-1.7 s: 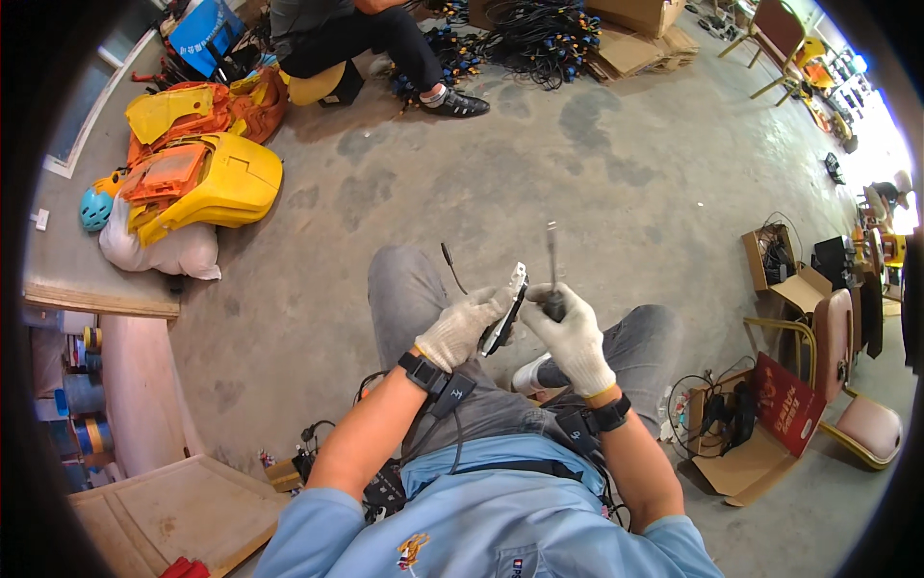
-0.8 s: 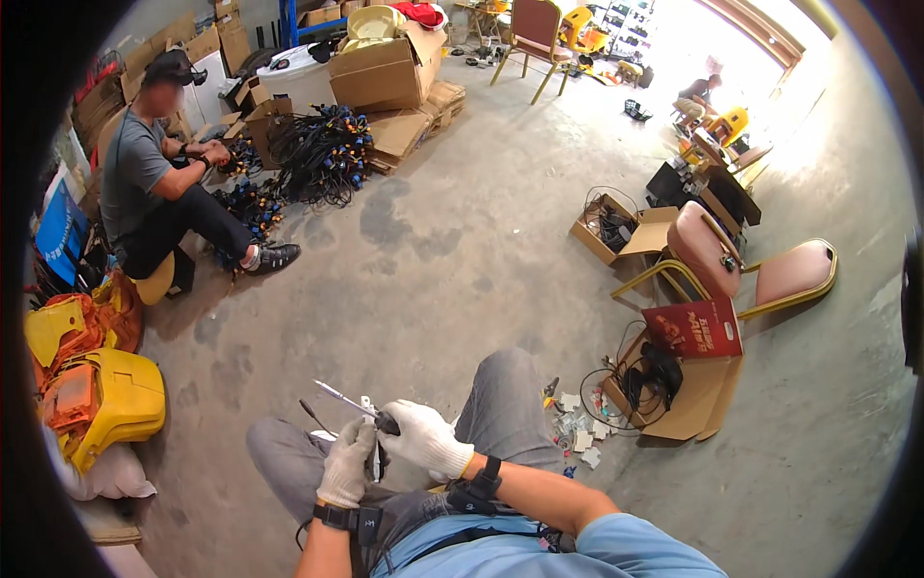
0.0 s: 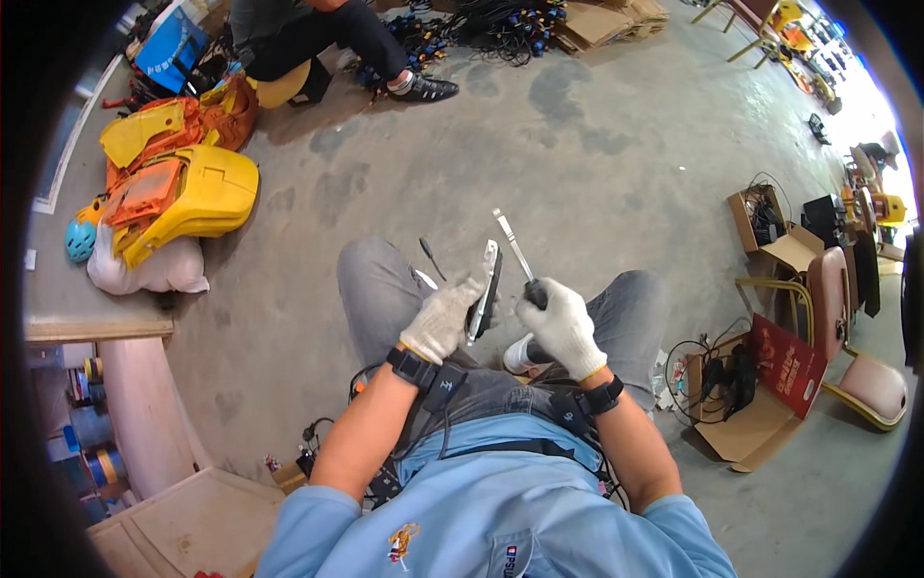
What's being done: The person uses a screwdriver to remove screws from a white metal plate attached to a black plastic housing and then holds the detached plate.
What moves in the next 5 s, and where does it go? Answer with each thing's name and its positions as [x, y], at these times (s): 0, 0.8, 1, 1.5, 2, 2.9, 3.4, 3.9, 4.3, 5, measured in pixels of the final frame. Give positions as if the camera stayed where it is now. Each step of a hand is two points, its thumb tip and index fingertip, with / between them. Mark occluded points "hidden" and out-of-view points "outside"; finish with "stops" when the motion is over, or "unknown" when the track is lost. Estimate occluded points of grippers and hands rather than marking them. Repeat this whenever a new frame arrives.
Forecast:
black and red handled screwdriver: [530, 280] [564, 280] [566, 280] [575, 272] [543, 262] [508, 272] [481, 294] [473, 306] [507, 285] [562, 302]
black plastic housing with white metal plate: [485, 292] [475, 294] [475, 294] [480, 295] [498, 309] [488, 300] [470, 314] [501, 290] [500, 297] [473, 273]
left hand: [479, 277]/[491, 284] [468, 270]/[486, 278] [469, 270]/[485, 278] [475, 272]/[491, 281] [498, 289]/[509, 297] [484, 273]/[497, 283] [475, 287]/[492, 296] [464, 263]/[504, 272] [490, 293]/[506, 277] [463, 259]/[475, 249]
right hand: [526, 302]/[531, 293] [554, 298]/[560, 309] [556, 297]/[562, 307] [556, 288]/[556, 288] [515, 293]/[518, 273] [483, 306]/[511, 267] [485, 323]/[487, 283] [475, 334]/[471, 298] [492, 314]/[487, 282] [574, 336]/[577, 294]

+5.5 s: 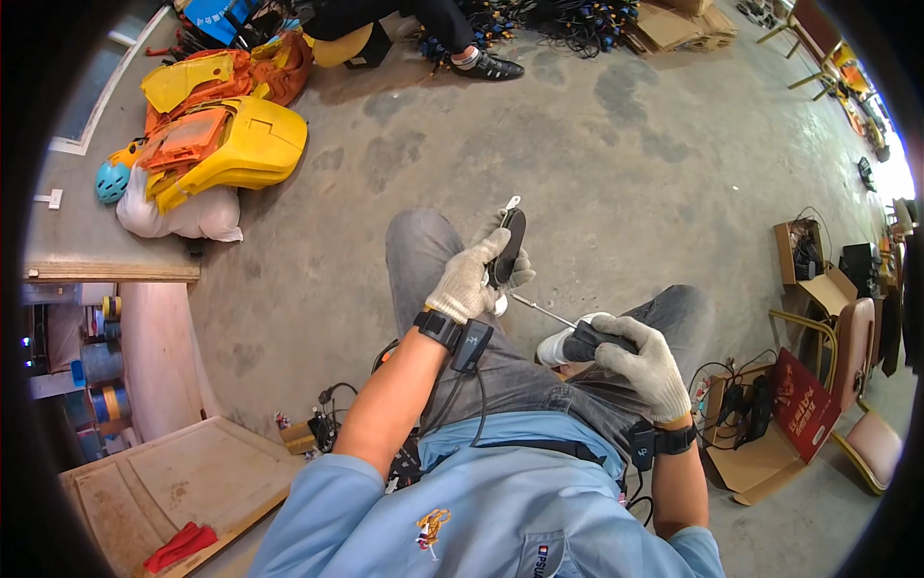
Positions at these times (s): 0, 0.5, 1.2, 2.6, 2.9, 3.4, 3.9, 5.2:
black and red handled screwdriver: [576, 327] [571, 325] [570, 310] stops
right hand: [604, 356]/[594, 332] [596, 350]/[586, 326] [612, 311]/[599, 307] [610, 319]/[607, 299] [612, 307]/[602, 302] [612, 309]/[608, 296] [613, 306]/[603, 303] [614, 307]/[613, 292]

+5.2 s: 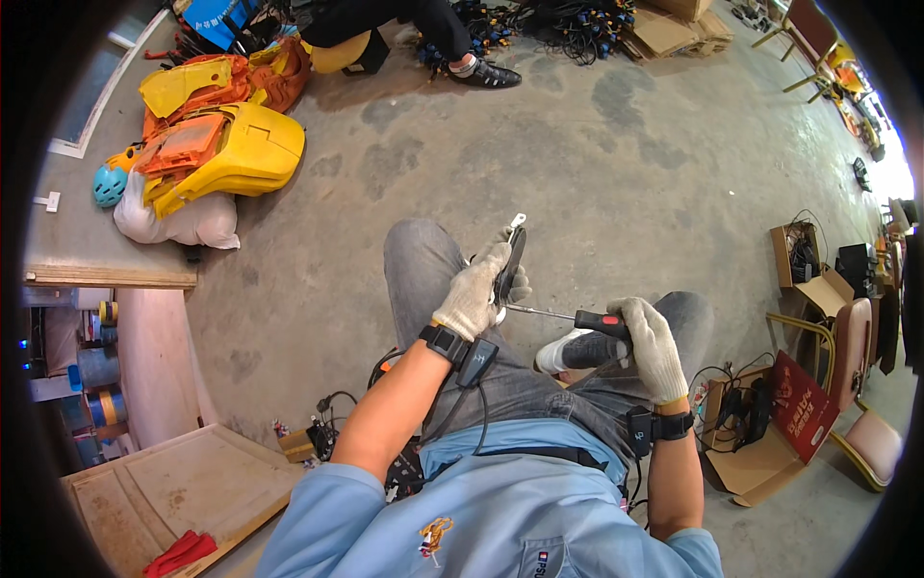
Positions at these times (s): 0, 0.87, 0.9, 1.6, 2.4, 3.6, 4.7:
black and red handled screwdriver: [576, 318] [600, 309] [601, 306] [576, 292] [564, 290] [568, 298] [555, 299]
black plastic housing with white metal plate: [510, 266] [512, 262] [512, 262] [532, 258] [536, 260] [540, 268] [531, 270]
left hand: [499, 247]/[511, 248] [497, 245]/[514, 253] [497, 246]/[514, 254] [524, 242]/[538, 232] [536, 246]/[540, 224] [533, 252]/[544, 241] [523, 259]/[532, 261]
right hand: [619, 320]/[617, 304] [644, 308]/[632, 305] [646, 305]/[633, 303] [544, 317]/[543, 313] [537, 314]/[537, 317] [542, 321]/[544, 328] [533, 317]/[534, 334]

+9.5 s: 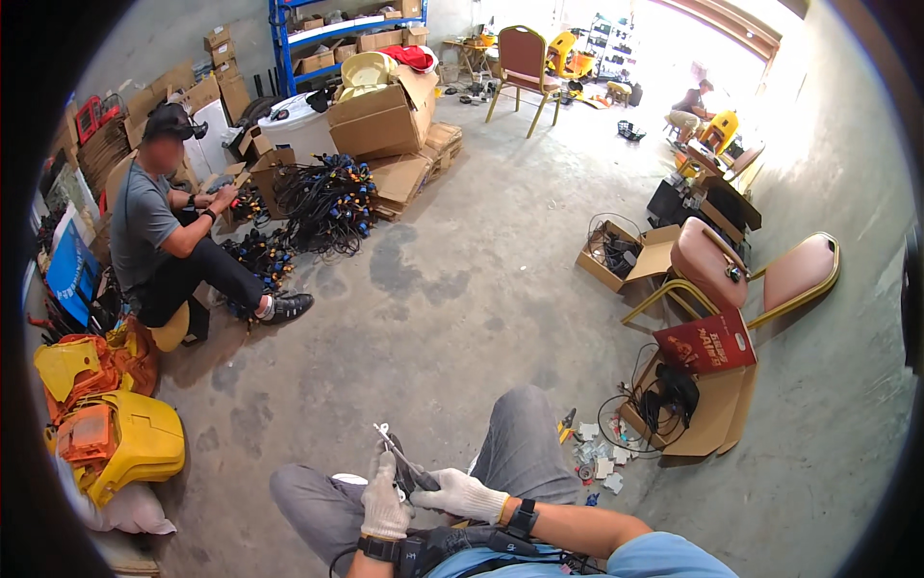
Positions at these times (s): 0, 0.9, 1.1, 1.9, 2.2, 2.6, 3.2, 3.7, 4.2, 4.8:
black and red handled screwdriver: [419, 474] [430, 473] [432, 470] [429, 473] [425, 474] [423, 474] [424, 474] [424, 474] [426, 474] [460, 429]
black plastic housing with white metal plate: [397, 462] [408, 460] [408, 460] [404, 461] [400, 462] [400, 463] [399, 463] [401, 464] [399, 465] [371, 468]
left hand: [385, 455]/[386, 443] [395, 454]/[397, 442] [400, 453]/[399, 440] [392, 451]/[399, 443] [390, 455]/[397, 447] [391, 457]/[401, 455] [389, 455]/[394, 446] [386, 453]/[407, 462] [388, 455]/[406, 462] [355, 460]/[367, 449]
right hand: [414, 498]/[421, 500] [424, 496]/[433, 504] [427, 496]/[434, 503] [423, 496]/[430, 500] [417, 498]/[429, 505] [418, 499]/[428, 505] [418, 496]/[425, 507] [419, 498]/[428, 506] [421, 499]/[423, 503] [454, 447]/[463, 455]

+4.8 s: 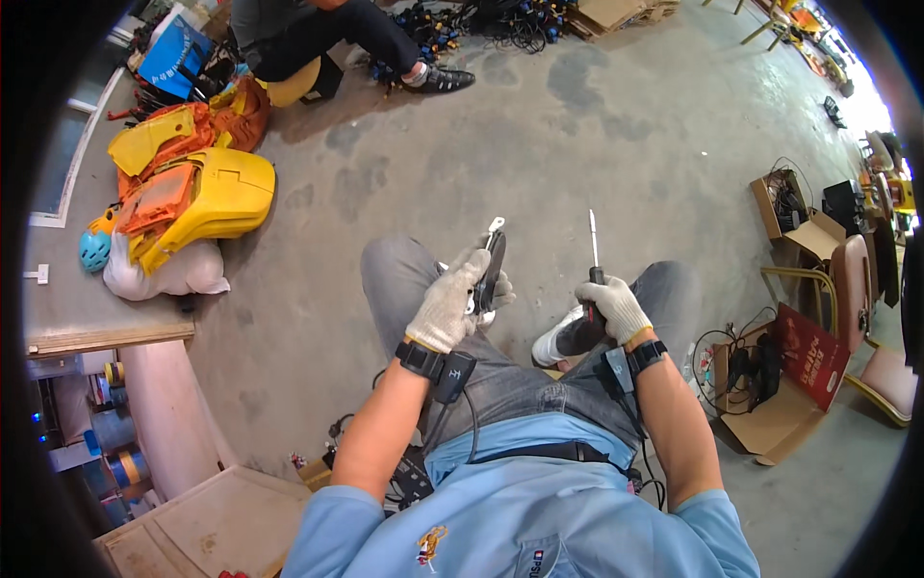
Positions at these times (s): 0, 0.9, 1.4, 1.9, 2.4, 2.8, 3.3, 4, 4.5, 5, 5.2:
black and red handled screwdriver: [596, 270] [601, 267] [589, 264] [563, 316] [557, 321] [557, 320] [556, 322] [555, 321] [555, 321] [554, 320] [556, 311]
right hand: [580, 286]/[584, 299] [586, 280]/[589, 293] [595, 288]/[591, 283] [594, 338]/[576, 315] [587, 342]/[571, 326] [587, 343]/[571, 327] [586, 343]/[569, 326] [586, 344]/[571, 325] [585, 342]/[568, 324] [593, 330]/[571, 321] [598, 319]/[588, 302]

